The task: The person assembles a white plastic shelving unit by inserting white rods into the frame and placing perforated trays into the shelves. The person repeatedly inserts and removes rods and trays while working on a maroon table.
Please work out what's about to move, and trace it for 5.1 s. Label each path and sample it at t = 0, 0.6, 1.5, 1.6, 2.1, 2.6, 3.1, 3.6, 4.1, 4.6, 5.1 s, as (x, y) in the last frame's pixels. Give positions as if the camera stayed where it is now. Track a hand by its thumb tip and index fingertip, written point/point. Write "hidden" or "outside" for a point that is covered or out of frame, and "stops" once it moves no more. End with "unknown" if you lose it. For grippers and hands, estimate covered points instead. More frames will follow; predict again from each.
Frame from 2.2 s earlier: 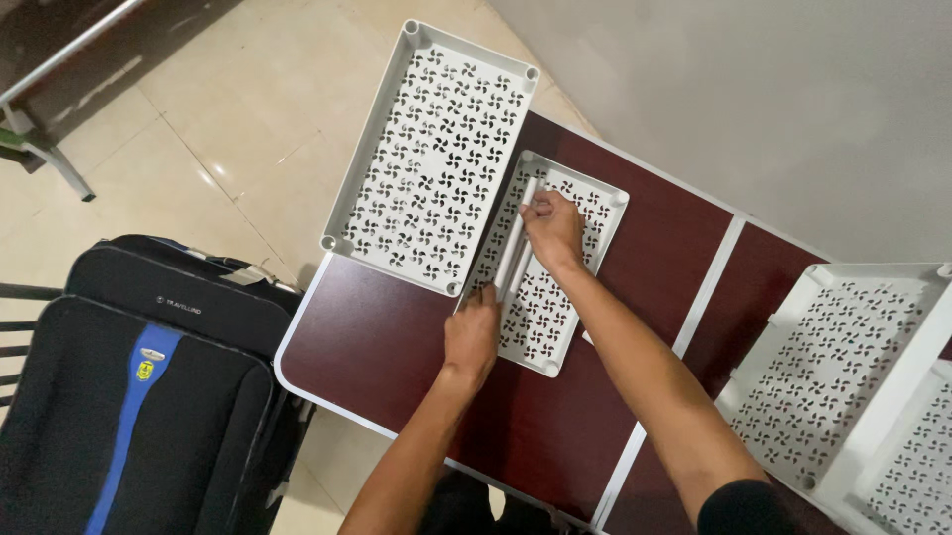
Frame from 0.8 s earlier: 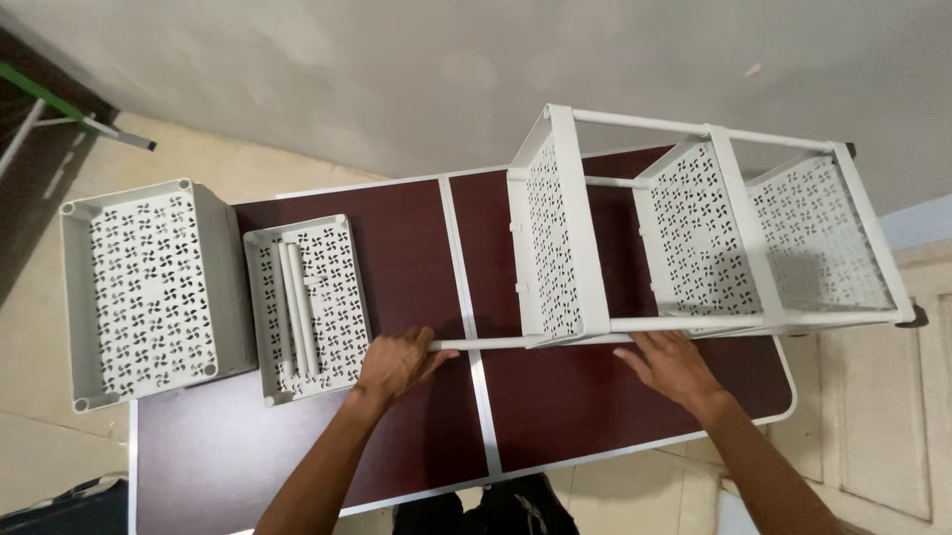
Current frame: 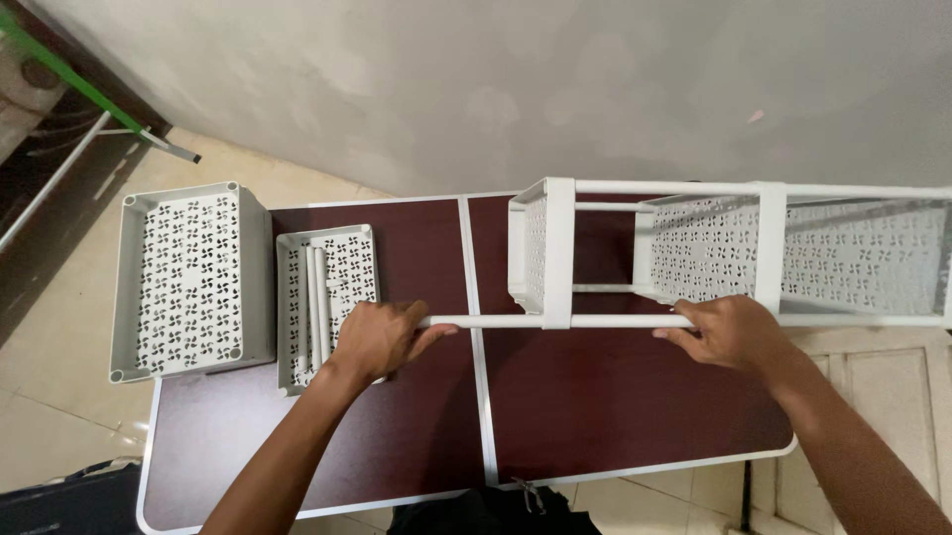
white plastic shelving unit: (729, 256) (709, 256) (699, 254) (698, 254) (700, 252) (705, 258) (679, 259) (583, 291) stops
white perforated tray: (541, 253) (511, 253) (500, 250) (501, 251) (500, 252) (507, 262) (490, 262) (498, 282) stops
white plastic rod: (454, 321) (418, 300) (391, 318) (393, 321) (389, 326) (386, 329) (349, 332) (306, 328) (296, 315) (318, 325) (303, 304)
left hand: (452, 330)/(413, 326) (418, 303)/(387, 307) (506, 327)/(483, 311) (509, 328)/(482, 319) (508, 332)/(460, 342) (452, 320)/(434, 326) (373, 326)/(362, 342) (316, 357)/(295, 325) (296, 388)/(285, 363) (310, 400)/(310, 363) (340, 374)/(335, 344)
right hand: (661, 340)/(672, 307) (634, 315)/(649, 287) (506, 339)/(496, 272) (508, 340)/(495, 275) (506, 342)/(494, 276) (501, 341)/(495, 288) (446, 319)/(446, 263) (314, 302)/(315, 285) (298, 272)/(305, 259) (316, 273)/(316, 255) (309, 282)/(310, 268)

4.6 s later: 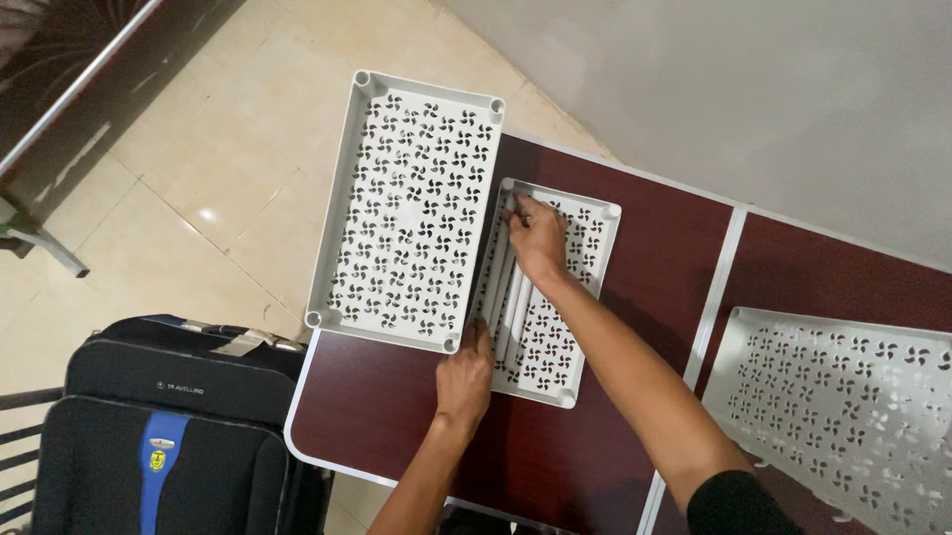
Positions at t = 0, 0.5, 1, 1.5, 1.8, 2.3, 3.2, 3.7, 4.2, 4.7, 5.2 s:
white plastic shelving unit: (848, 416) (848, 416) (848, 416) outside outside (942, 388) (878, 374) stops
white perforated tray: (836, 416) (836, 416) (836, 416) (830, 327) (807, 331) (787, 323) (739, 333) stops
white plastic rod: (503, 285) (505, 261) stops
small white plastic hook: hidden hidden (797, 438) (775, 410) (792, 337) (806, 273) (744, 277) (708, 272) (542, 289) (539, 280) (554, 270)
small white plastic hook: hidden hidden (869, 476) (788, 450) (805, 433) (804, 391) (773, 392) stops
left hand: (462, 360)/(474, 320) (519, 359)/(524, 322) (765, 454)/(773, 408) (817, 448)/(815, 444) (838, 391)/(812, 399) (803, 305)/(776, 314) (747, 271)/(733, 276) (710, 269)/(705, 273) (537, 283)/(537, 284) (535, 276)/(534, 277) (547, 271)/(542, 277)
right hand: (514, 216)/(520, 191) (562, 267)/(566, 245) (802, 488)/(814, 475) (826, 464)/(857, 432) (838, 482)/(845, 483) (832, 491)/(855, 498) (768, 366)/(809, 305) (724, 347)/(757, 294) (587, 336)/(606, 294) (553, 284)/(551, 270) (567, 284)/(569, 260)

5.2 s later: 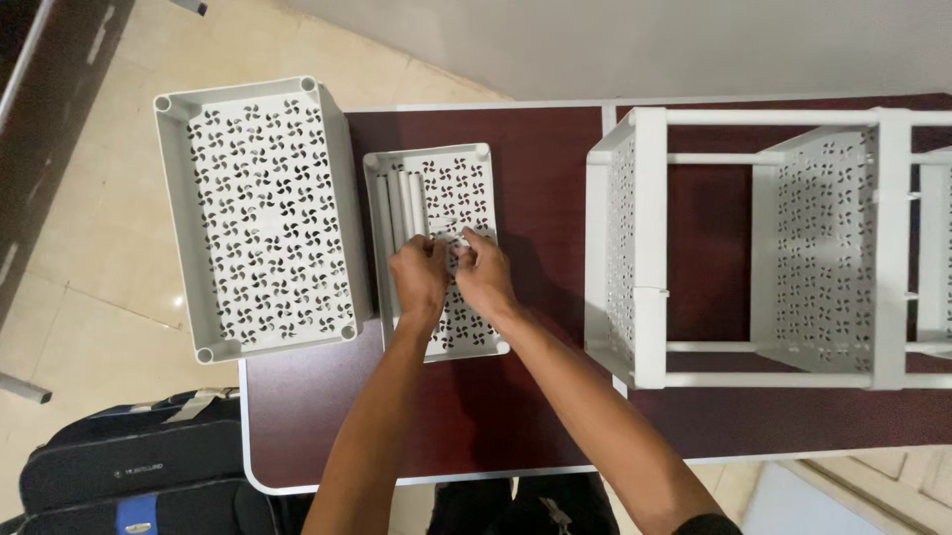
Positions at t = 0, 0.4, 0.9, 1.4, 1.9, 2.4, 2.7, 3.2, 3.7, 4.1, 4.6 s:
white plastic shelving unit: (796, 253) (796, 253) (796, 253) (796, 253) (796, 253) (796, 253) (796, 253) (807, 218) (814, 233) (852, 272) (854, 207)
white perforated tray: (628, 250) (628, 250) (628, 250) (628, 250) (628, 250) (628, 250) (628, 250) (621, 236) (631, 253) (633, 315) (612, 238)
small white plastic hook: (652, 290) (645, 291) (636, 292) (539, 298) (443, 287) (433, 268) (437, 271) hidden hidden hidden hidden
left hand: (439, 241)/(439, 247) (540, 252)/(544, 272) (623, 283)/(621, 289) (521, 285)/(529, 287) (443, 280)/(450, 281) (435, 281)/(444, 274) (436, 283)/(437, 268) (585, 308)/(585, 313) (684, 393)/(658, 375) (697, 363)/(668, 320) (637, 287)/(625, 311)
right hand: (466, 248)/(464, 224) (593, 299)/(612, 253) (607, 322)/(657, 266) (570, 333)/(584, 287) (456, 285)/(451, 273) (454, 271)/(443, 258) (460, 280)/(452, 253) (646, 307)/(654, 259) (737, 387)/(728, 343) (811, 302)/(811, 242) (726, 373)/(759, 303)

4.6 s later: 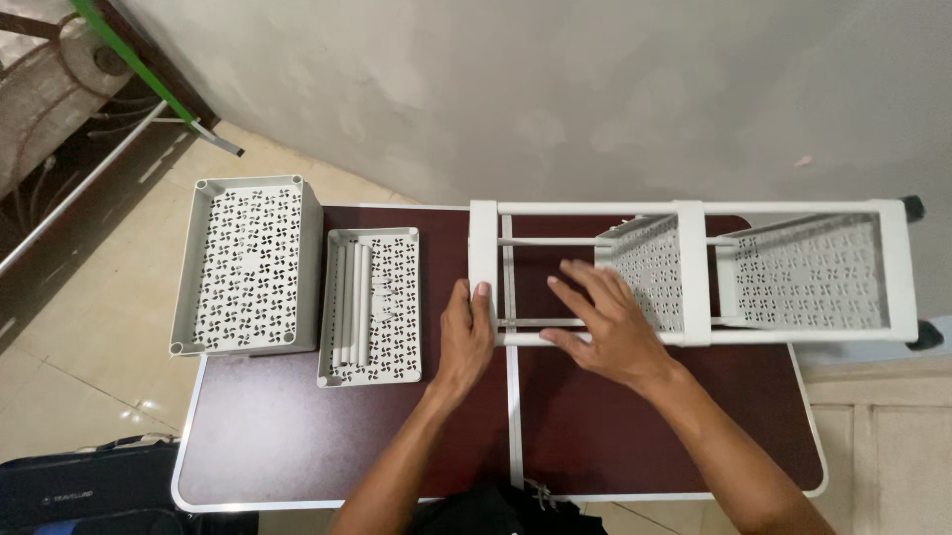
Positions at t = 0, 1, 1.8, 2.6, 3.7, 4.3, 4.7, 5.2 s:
white plastic shelving unit: (687, 275) (688, 291) (683, 290) (682, 308) (675, 307) (627, 301) stops
white perforated tray: (482, 267) (485, 279) (473, 293) (464, 306) (472, 289) stops
left hand: (481, 282)/(483, 306) (489, 307)/(497, 304) (466, 220)/(450, 202) (465, 226)/(475, 228) (495, 253)/(468, 223) (474, 326)/(463, 313) (479, 304)/(465, 302) (479, 302)/(465, 296)
right hand: (541, 337)/(551, 287) (500, 344)/(511, 337) (506, 231)/(509, 206) (469, 242)/(482, 242) (657, 256)/(650, 234) (614, 381)/(624, 316) (611, 334)/(636, 298) (622, 322)/(642, 316)

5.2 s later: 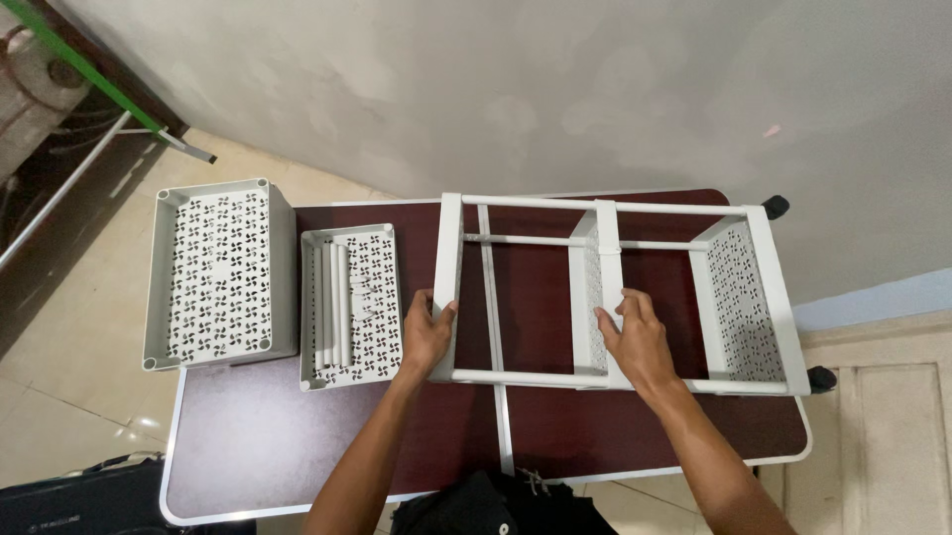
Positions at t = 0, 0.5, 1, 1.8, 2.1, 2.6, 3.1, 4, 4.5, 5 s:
white plastic shelving unit: (613, 294) (607, 293) (618, 245) (628, 274) (636, 279) (646, 288) (653, 298) (663, 297) (668, 282) (666, 278)
white perforated tray: (448, 282) (443, 285) (439, 241) (433, 277) (436, 283) (429, 297) (427, 305) (437, 303) (443, 292) (440, 293)
left hand: (454, 302)/(440, 298) (463, 280)/(451, 279) (459, 285)/(448, 271) (462, 342)/(448, 319) (466, 352)/(425, 296) (438, 248)/(425, 207) (439, 250)/(438, 220) (436, 399)/(445, 315) (468, 375)/(475, 322) (460, 363)/(410, 288)
right hand: (598, 312)/(619, 305) (589, 269)/(601, 261) (601, 277)/(620, 261) (606, 364)/(629, 334) (537, 339)/(545, 332) (439, 229)/(444, 227) (426, 244)/(451, 247) (462, 381)/(465, 356) (467, 371)/(477, 357) (466, 371)/(474, 341)

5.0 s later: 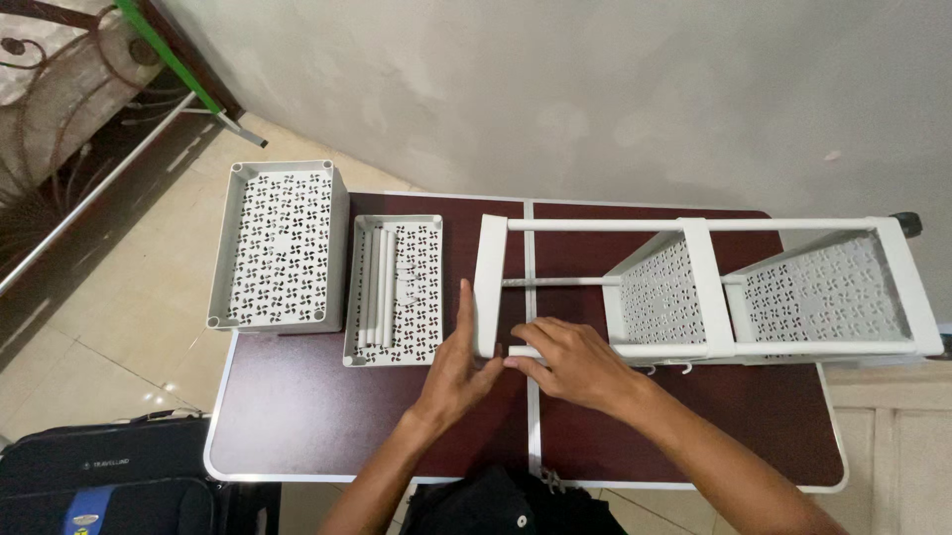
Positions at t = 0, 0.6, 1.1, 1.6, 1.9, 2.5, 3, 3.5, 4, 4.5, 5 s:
white plastic shelving unit: (699, 290) (703, 291) (700, 312) (700, 312) (700, 312) (700, 312) (700, 312) (700, 312) (700, 312) (700, 312) (685, 277)
white perforated tray: (488, 285) (467, 283) (443, 298) (408, 303) (393, 295) (385, 291) (392, 280) (393, 267) stops
left hand: (500, 357)/(459, 278) (484, 353)/(439, 280) (446, 393)/(395, 318) (368, 416)/(410, 376) (336, 407)/(349, 365) (343, 366)/(327, 338) (349, 356)/(347, 350) (355, 341)/(354, 342) (354, 349)/(317, 350) (519, 371)/(501, 331) (568, 338)/(564, 324)
right hand: (510, 365)/(518, 336) (508, 365)/(515, 334) (507, 347)/(515, 306) (474, 325)/(468, 306) (449, 360)/(456, 330) (426, 356)/(437, 343) (425, 347)/(434, 341) (424, 333)/(434, 328) (423, 348)/(448, 316) (602, 333)/(591, 302) (667, 351)/(675, 291)

